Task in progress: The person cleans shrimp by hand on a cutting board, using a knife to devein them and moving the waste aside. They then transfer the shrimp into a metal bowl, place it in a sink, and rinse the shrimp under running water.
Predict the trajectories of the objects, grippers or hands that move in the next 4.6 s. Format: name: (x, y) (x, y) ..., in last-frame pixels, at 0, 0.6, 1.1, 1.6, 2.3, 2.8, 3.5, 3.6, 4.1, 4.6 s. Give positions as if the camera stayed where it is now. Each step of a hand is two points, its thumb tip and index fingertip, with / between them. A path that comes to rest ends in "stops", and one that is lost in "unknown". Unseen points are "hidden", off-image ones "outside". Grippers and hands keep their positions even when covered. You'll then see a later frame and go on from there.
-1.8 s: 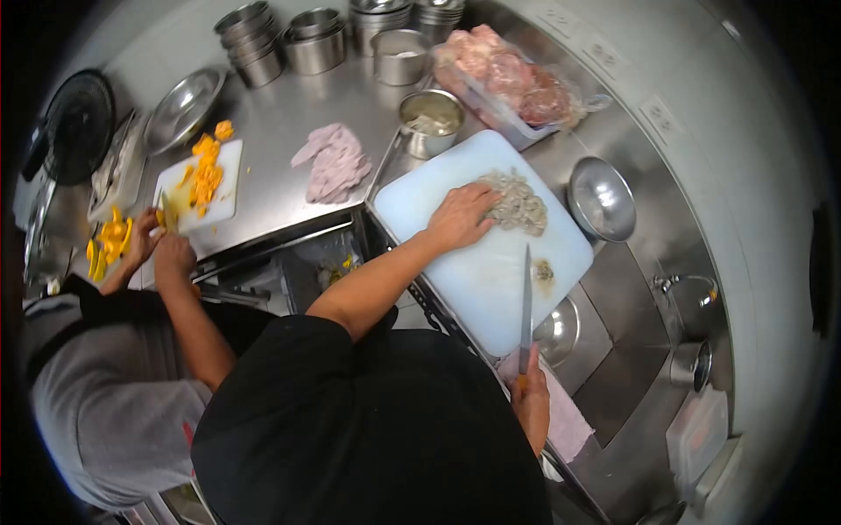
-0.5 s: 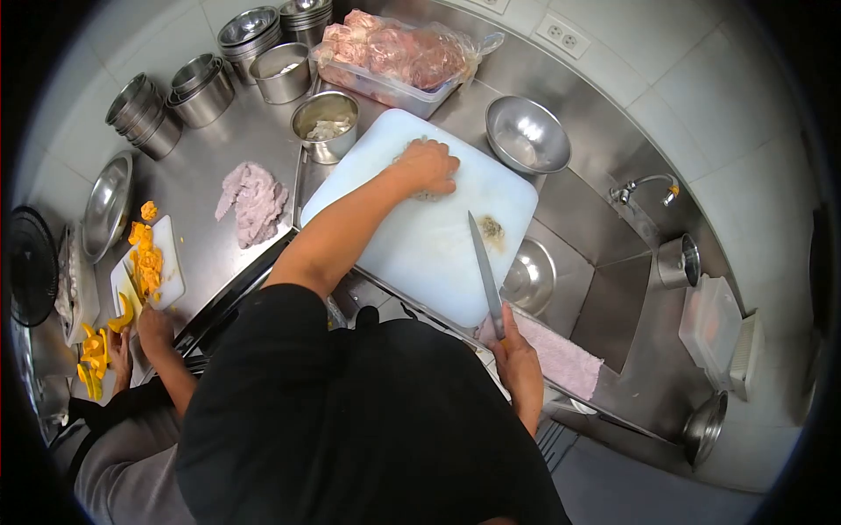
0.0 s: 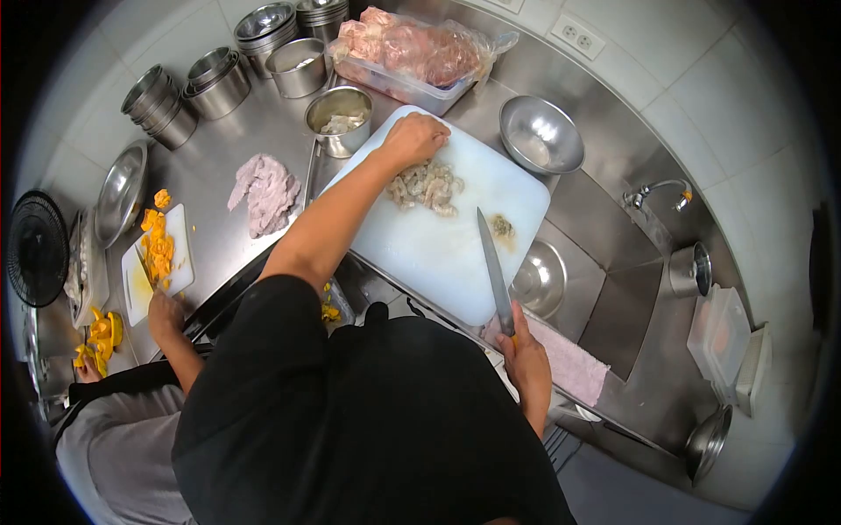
large chef's knife with yellow handle: (498, 283) (526, 280) (510, 282) (507, 301) (516, 304) (499, 311) (528, 288) (526, 289) (510, 299) (527, 277)
single raw shrimp: hidden (462, 211) (456, 223) (454, 224) (459, 230) (436, 238) (459, 206) (459, 222) (441, 227) (345, 118)
left hand: (445, 142)/(444, 137) (462, 218)/(458, 204) (463, 225)/(457, 220) (457, 224)/(450, 224) (455, 230)/(458, 221) (433, 241)/(429, 231) (455, 208)/(450, 199) (460, 228)/(454, 219) (441, 232)/(435, 224) (347, 117)/(340, 111)
right hand: (504, 340)/(516, 304) (543, 321)/(547, 298) (529, 302)/(530, 283) (523, 323)/(523, 302) (532, 335)/(536, 315) (528, 340)/(525, 318) (551, 322)/(557, 298) (547, 323)/(552, 300) (542, 327)/(535, 304) (562, 310)/(553, 287)

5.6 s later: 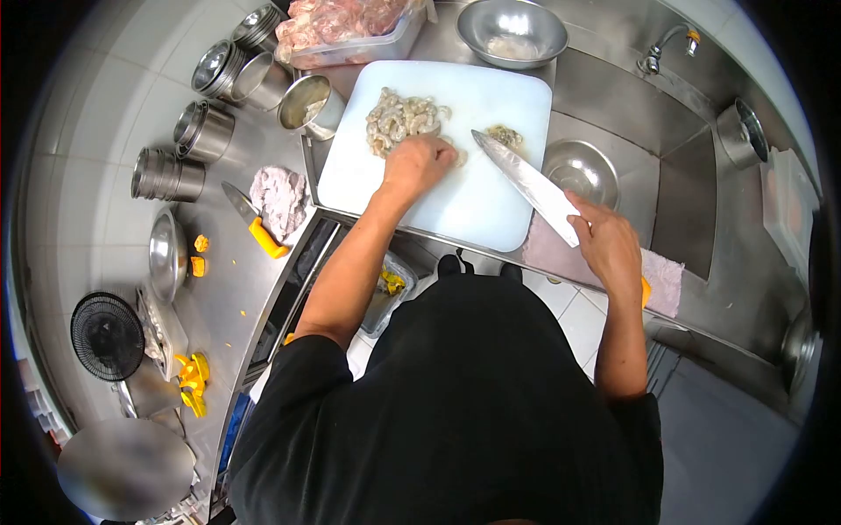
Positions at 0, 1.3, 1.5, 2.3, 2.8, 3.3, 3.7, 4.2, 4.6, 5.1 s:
large chef's knife with yellow handle: (541, 196) (543, 227) (533, 229) (512, 224) (536, 198) (521, 203) (524, 228) stops
single raw shrimp: hidden hidden hidden hidden (456, 159) (451, 159) (452, 161) (453, 161) (452, 160) (435, 144)
left hand: (452, 157)/(446, 152) (452, 156)/(451, 153) (455, 162)/(456, 150) (361, 110)/(359, 99) (453, 166)/(449, 158) (455, 161)/(446, 158) (451, 159)/(445, 162) (451, 163)/(450, 151) (454, 160)/(450, 153) (435, 145)/(434, 140)
right hand: (575, 217)/(571, 192) (577, 257)/(575, 234) (571, 255)/(567, 230) (561, 241)/(547, 220) (571, 224)/(567, 198) (553, 222)/(546, 200) (559, 255)/(554, 231) stops

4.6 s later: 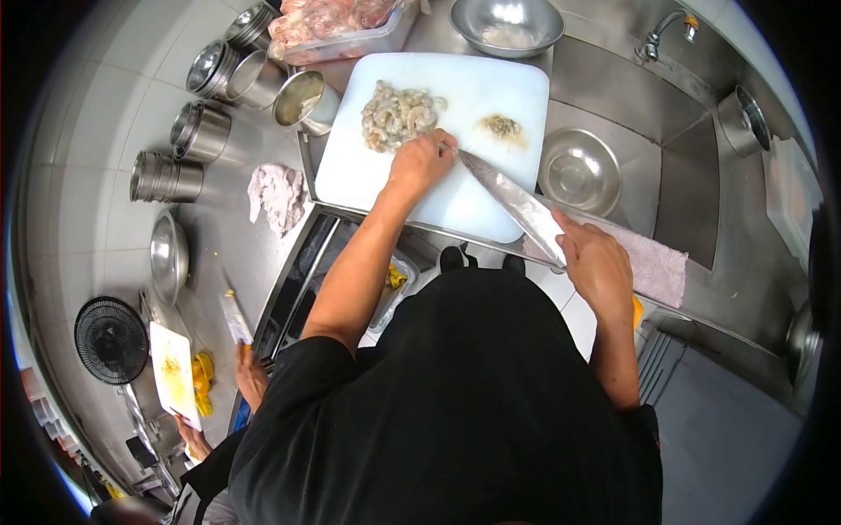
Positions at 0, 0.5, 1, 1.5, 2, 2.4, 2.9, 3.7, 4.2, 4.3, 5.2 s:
large chef's knife with yellow handle: (526, 213) (527, 214) (522, 208) (549, 202) (529, 190) (514, 181) (518, 213) (520, 204) (519, 203) (519, 206) (537, 175)
single raw shrimp: (449, 151) (432, 136) hidden hidden hidden hidden hidden hidden hidden hidden hidden
single raw shrimp: hidden hidden hidden hidden (445, 140) (444, 136) (446, 143) (445, 139) (415, 129) (370, 117) hidden
left hand: (451, 152)/(447, 145) (431, 137)/(430, 132) (312, 92)/(310, 90) (424, 112)/(420, 104) (437, 139)/(433, 134) (445, 136)/(443, 135) (440, 139)/(438, 142) (440, 138)/(438, 139) (410, 131)/(411, 125) (365, 110)/(363, 104) (426, 125)/(426, 118)
right hand: (564, 240)/(558, 213) (564, 243)/(560, 217) (565, 241)/(559, 213) (584, 235)/(581, 207) (566, 215)/(561, 191) (544, 195)/(537, 173) (554, 238)/(547, 214) (556, 228)/(549, 204) (555, 233)/(548, 206) (553, 233)/(547, 207) (581, 211)/(568, 181)

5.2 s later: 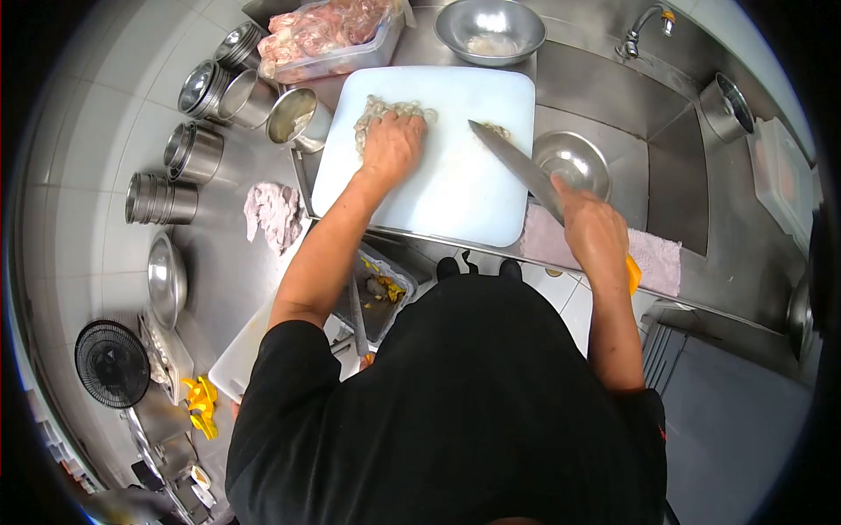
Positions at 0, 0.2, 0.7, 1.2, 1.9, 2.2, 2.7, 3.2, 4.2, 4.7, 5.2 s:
large chef's knife with yellow handle: (530, 177) (520, 204) (526, 194) (513, 194) (526, 227) (521, 216) (523, 209) (519, 206) (499, 204) (526, 199) (532, 190)
left hand: (419, 136)/(417, 130) (414, 132)/(415, 127) (441, 146)/(435, 141) (443, 149)/(434, 147) (442, 148)/(437, 153) (441, 150)/(442, 141) (449, 152)/(449, 141) (445, 159)/(445, 141) (396, 124)/(391, 114) (419, 136)/(418, 130) (443, 158)/(438, 146)
right hand: (574, 209)/(559, 181) (567, 226)/(548, 200) (561, 213)/(552, 191) (546, 212)/(538, 192) (566, 248)/(558, 226) (560, 237)/(552, 216) (562, 231)/(553, 206) (561, 229)/(549, 204) (556, 230)/(534, 206) (570, 229)/(556, 200) (573, 218)/(563, 192)

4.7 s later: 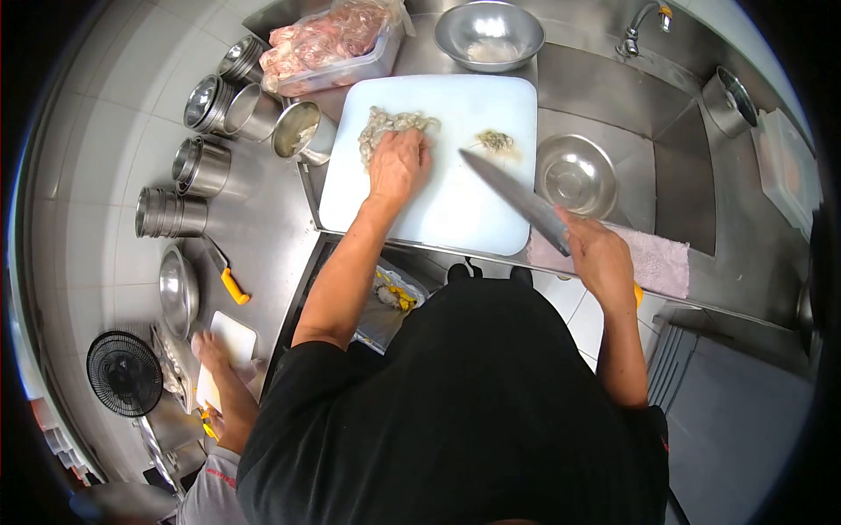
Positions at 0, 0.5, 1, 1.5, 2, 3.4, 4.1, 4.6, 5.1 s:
large chef's knife with yellow handle: (530, 207) (536, 198) (514, 195) (524, 233) (539, 210) (523, 201) (519, 200) (525, 238) (528, 227)
left hand: (422, 147)/(421, 140) (447, 168)/(442, 156) (448, 160)/(443, 158) (442, 160)/(439, 162) (446, 168)/(442, 158) (438, 149)/(428, 144) (450, 160)/(448, 159) (446, 162)/(445, 166) (444, 162)/(444, 165)
right hand: (575, 236)/(560, 207) (578, 225)/(567, 199) (545, 210)/(537, 188) (560, 257)/(551, 235) (578, 242)/(572, 216) (568, 223)/(551, 198) (553, 215)/(544, 193) (563, 261)/(554, 239) (569, 248)/(560, 226)

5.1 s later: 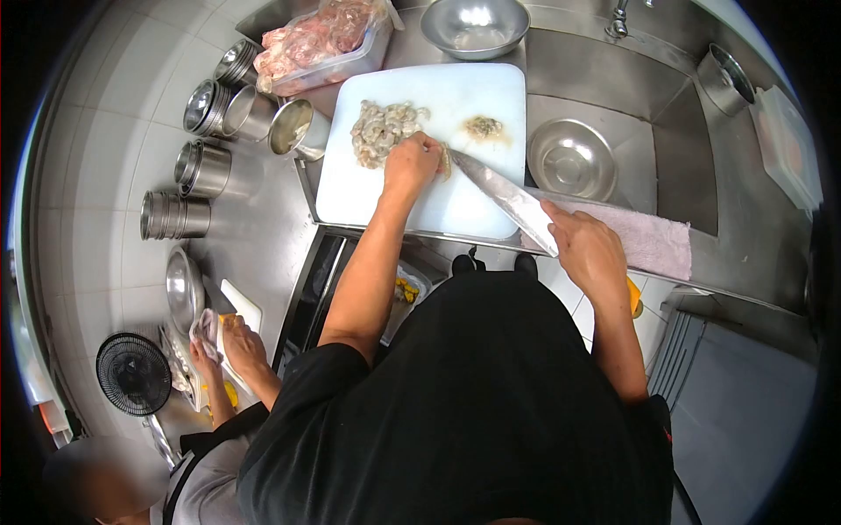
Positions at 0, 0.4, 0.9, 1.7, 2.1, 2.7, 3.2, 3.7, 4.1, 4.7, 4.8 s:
large chef's knife with yellow handle: (518, 209) (517, 203) (517, 207) (515, 174) (530, 177) (505, 182) (512, 187) (515, 201) (519, 221) (518, 204) (517, 203)
single raw shrimp: (444, 161) (444, 158) (369, 130) hidden hidden hidden hidden hidden hidden hidden hidden
single raw shrimp: hidden hidden hidden hidden (432, 141) (439, 147) (438, 150) (439, 154) stops
left hand: (434, 149)/(435, 153) (434, 148)/(433, 146) (364, 121)/(362, 116) (412, 131)/(409, 120) (425, 147)/(425, 143) (440, 148)/(434, 146) (438, 149)/(431, 150) (436, 149)/(428, 150) (434, 151)/(431, 155) (439, 156)/(434, 147) (445, 161)/(439, 155)
right hand: (561, 228)/(551, 206) (555, 221)/(547, 199) (554, 228)/(545, 204) (563, 195)/(548, 174) (571, 202)/(561, 181) (541, 190)/(529, 171) (549, 200)/(539, 181) (552, 216)/(540, 196) (560, 240)/(549, 219) (559, 220)/(549, 199) (558, 220)/(548, 198)

